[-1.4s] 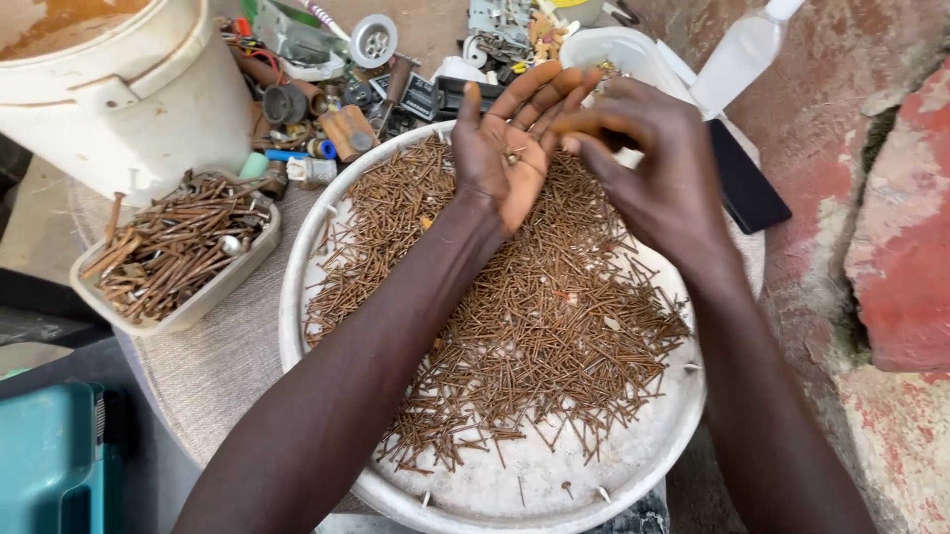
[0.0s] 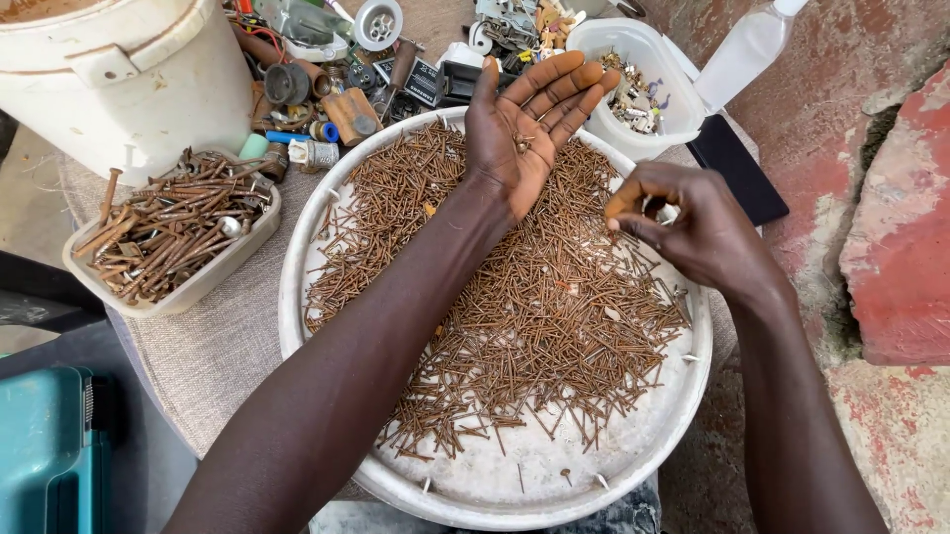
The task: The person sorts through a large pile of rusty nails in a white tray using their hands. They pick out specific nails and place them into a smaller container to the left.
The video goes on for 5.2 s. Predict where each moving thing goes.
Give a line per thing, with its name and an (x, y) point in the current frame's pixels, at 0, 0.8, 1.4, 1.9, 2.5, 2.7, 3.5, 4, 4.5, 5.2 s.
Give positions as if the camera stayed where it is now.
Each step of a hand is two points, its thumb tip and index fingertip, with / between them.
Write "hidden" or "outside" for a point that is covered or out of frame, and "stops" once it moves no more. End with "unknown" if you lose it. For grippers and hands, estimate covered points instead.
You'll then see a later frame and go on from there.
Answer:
small bunch of rusty nails: (522, 142) (524, 143) (523, 144) (527, 146) (508, 121) stops
left hand: (486, 56)/(581, 65) (486, 55)/(580, 61) (487, 53)/(584, 66) (494, 56)/(584, 67) (461, 37)/(557, 23) (458, 35)/(556, 28) (464, 38)/(552, 37) (461, 41)/(552, 42) (463, 40)/(556, 48) (466, 39)/(561, 51)
right hand: (613, 228)/(611, 219) (603, 233)/(577, 222) (592, 226)/(585, 223) (593, 166)/(601, 173) (620, 234)/(548, 200) (648, 261)/(590, 251) (607, 235)/(604, 234) (572, 261)/(563, 251) (563, 278)/(556, 237) (672, 206)/(669, 230)

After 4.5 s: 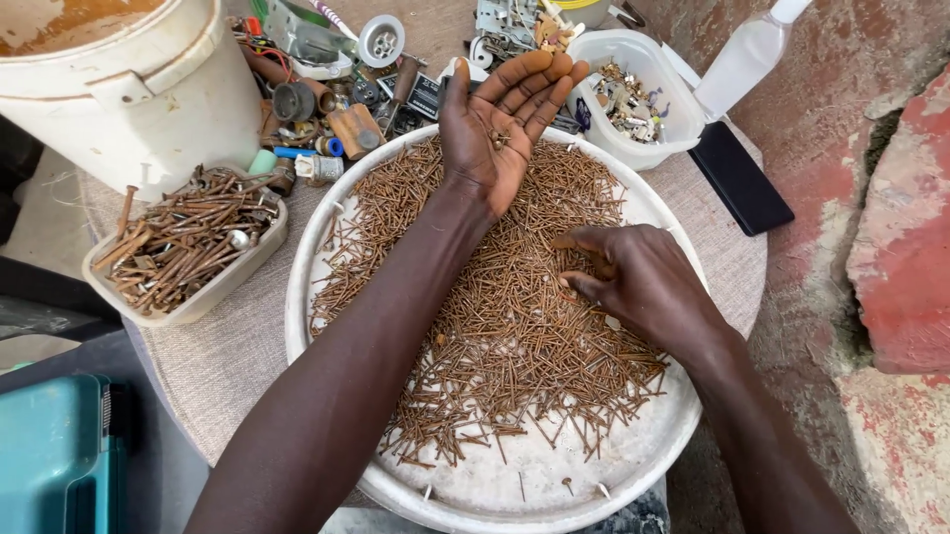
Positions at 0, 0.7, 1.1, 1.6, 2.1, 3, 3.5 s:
left hand: (458, 58)/(547, 64) (461, 57)/(553, 67) (462, 58)/(554, 68) (464, 58)/(554, 70) (470, 60)/(558, 72) (473, 67)/(563, 79) (483, 76)/(560, 78)
right hand: (561, 288)/(554, 247) (667, 215)/(665, 239) (589, 245)/(589, 243) (688, 226)/(663, 231) (652, 263)/(644, 262) (661, 316)/(656, 311) (711, 293)/(709, 292)

